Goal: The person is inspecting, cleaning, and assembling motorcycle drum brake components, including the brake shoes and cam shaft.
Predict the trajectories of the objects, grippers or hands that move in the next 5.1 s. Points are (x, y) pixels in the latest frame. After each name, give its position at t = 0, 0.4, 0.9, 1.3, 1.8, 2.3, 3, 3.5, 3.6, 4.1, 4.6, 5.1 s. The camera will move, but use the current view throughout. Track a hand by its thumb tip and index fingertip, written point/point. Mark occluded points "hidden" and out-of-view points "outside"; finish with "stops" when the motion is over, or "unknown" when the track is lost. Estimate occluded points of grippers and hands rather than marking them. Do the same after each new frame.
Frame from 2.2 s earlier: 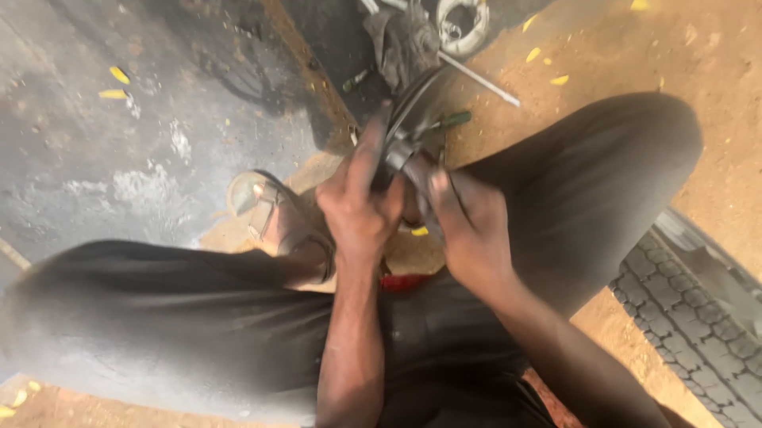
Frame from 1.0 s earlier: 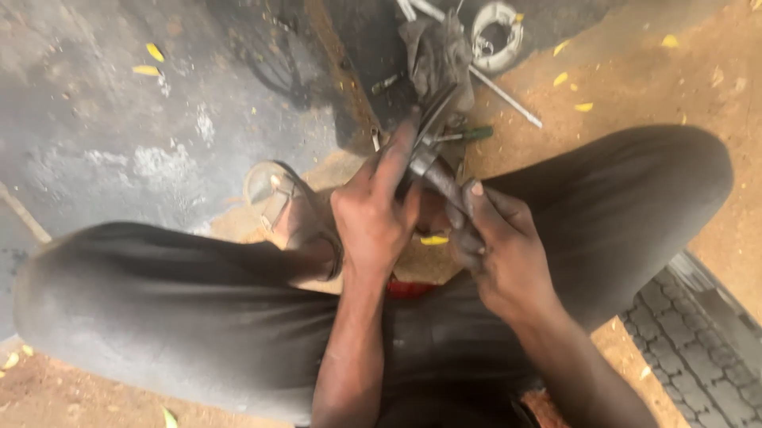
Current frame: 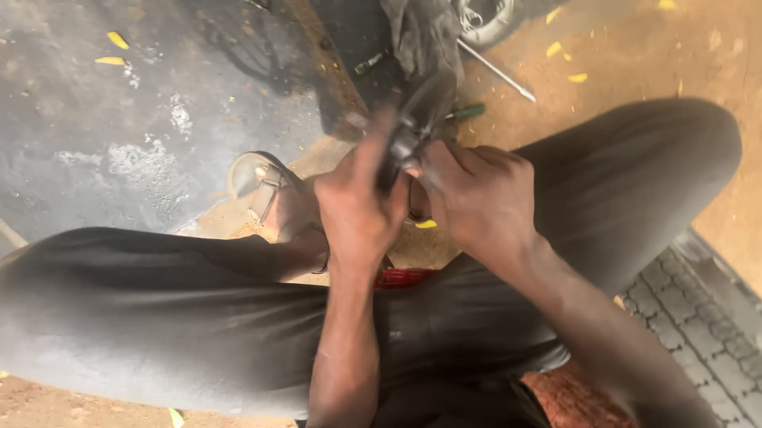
dark metal brake backing plate: (417, 125) (407, 121) (410, 119) (413, 119) (420, 121) (410, 119) (417, 119) (425, 113) (425, 117) (443, 125) (411, 117) (405, 120)
rod-shaped roll of sandpaper: (421, 170) (424, 164) (450, 158) (439, 169) (432, 160) (420, 151) (437, 160) (442, 162) (430, 162) (443, 183) (438, 204) (434, 199)
left hand: (396, 172)/(385, 103) (392, 162)/(374, 97) (392, 158)/(358, 104) (398, 156)/(367, 94) (401, 163)/(375, 91) (397, 161)/(365, 96) (406, 160)/(379, 91) (416, 160)/(376, 95) (416, 151)/(381, 97) (412, 185)/(417, 130) (396, 165)/(373, 118) (384, 165)/(359, 111)
right hand: (424, 166)/(434, 164) (442, 176)/(452, 177) (494, 155)/(495, 153) (470, 186)/(461, 162) (468, 183)/(442, 158) (476, 182)/(440, 148) (439, 160)/(438, 151) (450, 163)/(443, 187) (440, 163)/(443, 200) (444, 185)/(449, 178) (452, 226)/(465, 209) (452, 226)/(470, 211)

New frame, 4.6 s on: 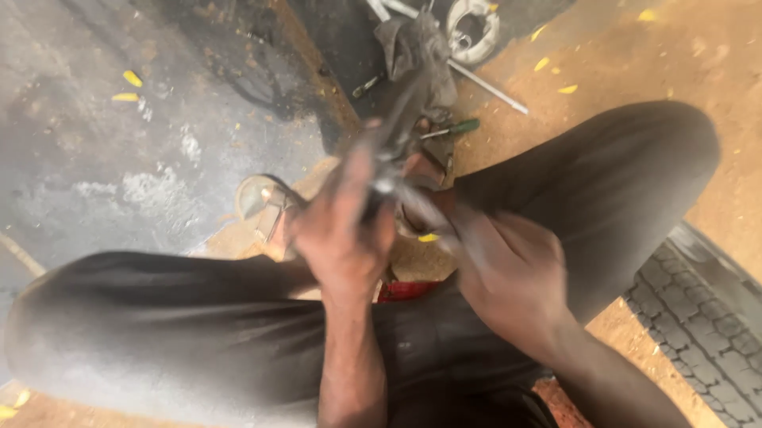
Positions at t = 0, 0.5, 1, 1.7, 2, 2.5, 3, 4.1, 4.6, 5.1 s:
dark metal brake backing plate: (398, 133) (392, 137) (424, 155) (389, 138) (387, 140) (400, 145) (429, 149) (397, 134) (396, 136) (419, 136)
rod-shaped roll of sandpaper: (429, 214) (424, 210) (420, 227) (425, 188) (412, 195) (428, 201) (432, 200) (412, 194) (411, 197) (425, 194)
left hand: (388, 179)/(361, 137) (376, 179)/(346, 132) (393, 208)/(366, 153) (379, 180)/(336, 130) (382, 176)/(336, 134) (382, 183)/(360, 141) (403, 186)/(397, 140) (380, 173)/(355, 125) (388, 171)/(358, 124) (408, 179)/(373, 124)
right hand: (443, 234)/(454, 217) (443, 235)/(459, 219) (426, 248)/(445, 224) (466, 194)/(458, 161) (440, 200)/(438, 186) (443, 217)/(413, 190) (428, 208)/(435, 191) (441, 219)/(429, 192) (432, 227)/(436, 198) (452, 230)/(450, 193)

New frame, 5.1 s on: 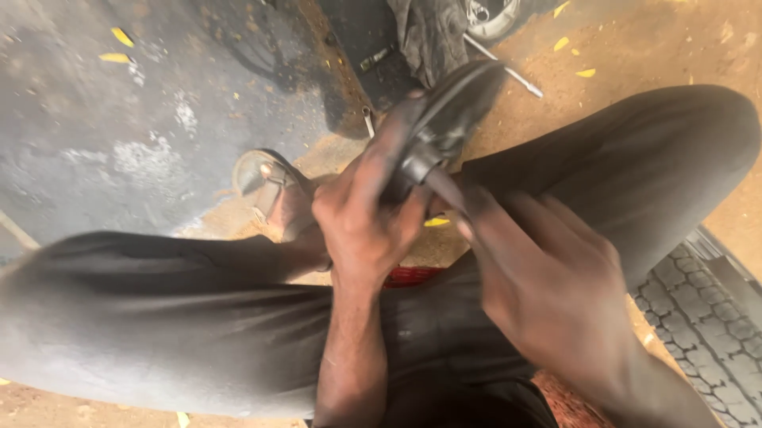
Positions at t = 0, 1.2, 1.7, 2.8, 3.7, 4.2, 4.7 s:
dark metal brake backing plate: (443, 127) (426, 131) (423, 129) (449, 145) (455, 151) (458, 149) (474, 149)
rod-shaped roll of sandpaper: (446, 190) (454, 196) (454, 201) (462, 229) (483, 222) (471, 230) (470, 225)
left hand: (426, 172)/(397, 111) (400, 175)/(394, 116) (402, 179)/(379, 114) (422, 193)/(405, 138) (442, 185)/(431, 145) (431, 192)/(422, 140) (433, 205)/(426, 149)
right hand: (472, 230)/(474, 191) (474, 212)/(488, 220) (488, 225)/(483, 187) (481, 264)/(490, 230) (506, 252)/(514, 218) (489, 248)/(485, 228) (491, 210)/(472, 250)

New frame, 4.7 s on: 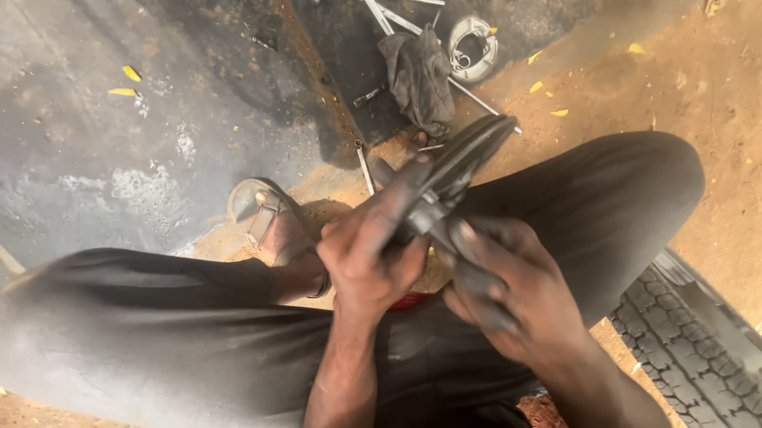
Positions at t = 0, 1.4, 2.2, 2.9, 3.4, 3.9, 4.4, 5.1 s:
dark metal brake backing plate: (452, 172) (402, 154) (399, 153) (429, 157) (433, 162) (398, 153) (389, 158) (427, 169)
rod-shaped roll of sandpaper: (450, 241) (406, 212) (407, 221) (439, 218) (459, 233) (439, 234) (424, 219) (420, 227)
left hand: (417, 223)/(409, 172) (389, 200)/(351, 149) (381, 206)/(348, 163) (404, 206)/(405, 167) (420, 217)/(418, 180) (385, 198)/(364, 155) (382, 196)/(355, 151) (403, 221)/(375, 164)
right hand: (468, 227)/(452, 264) (424, 242)/(421, 208) (432, 255)/(419, 217) (458, 206)/(439, 234) (480, 217)/(462, 243) (483, 243)/(471, 274) (447, 233)/(457, 219) (416, 221)/(431, 209)

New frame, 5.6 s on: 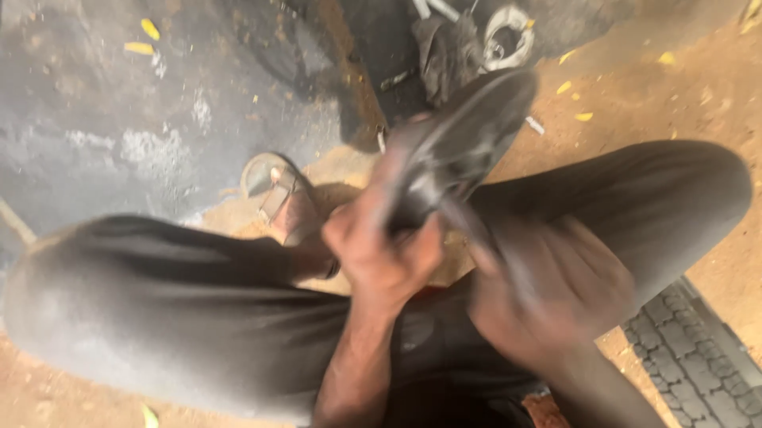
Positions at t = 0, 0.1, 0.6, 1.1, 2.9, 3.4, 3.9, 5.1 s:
dark metal brake backing plate: (461, 143) (471, 146) (478, 149) (461, 146) (430, 146) (432, 150) (447, 141) (484, 160)
rod-shaped roll of sandpaper: (467, 222) (447, 202) (462, 215) (466, 225) hidden hidden hidden (481, 235)
left hand: (438, 197)/(403, 131) (448, 193)/(403, 134) (461, 206)/(420, 139) (451, 191)/(397, 131) (423, 148)/(366, 112) (428, 162)/(356, 113) (433, 168)/(362, 121) (447, 212)/(417, 152)
right hand: (482, 227)/(503, 230) (451, 205)/(471, 203) (459, 214)/(480, 220) (482, 236)/(495, 220) unknown

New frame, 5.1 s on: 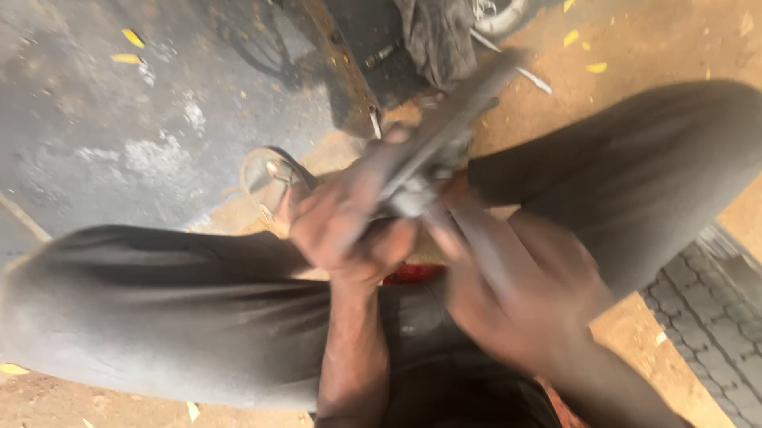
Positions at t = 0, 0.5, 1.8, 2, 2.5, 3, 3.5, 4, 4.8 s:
dark metal brake backing plate: (438, 137) (423, 129) (452, 119) (457, 127) (450, 121) (446, 135) (454, 136) (464, 139) (484, 142)
rod-shaped roll of sandpaper: (443, 219) (440, 230) (474, 227) (451, 219) (462, 222) (461, 244) (460, 216) (456, 207) (480, 212)
left hand: (405, 197)/(365, 137) (413, 187)/(365, 125) (439, 166)/(427, 135) (416, 175)/(407, 141) (427, 179)/(421, 143) (421, 213)/(397, 142) (433, 182)/(407, 133) (429, 187)/(426, 143) (439, 189)/(426, 140)
right hand: (454, 233)/(468, 220) (475, 241)/(481, 231) (497, 216)/(480, 260) (483, 208)/(478, 239) (502, 233)/(484, 273) (506, 247)/(490, 281) (460, 218)/(477, 205) (466, 205)/(481, 202) (488, 219)/(498, 212)

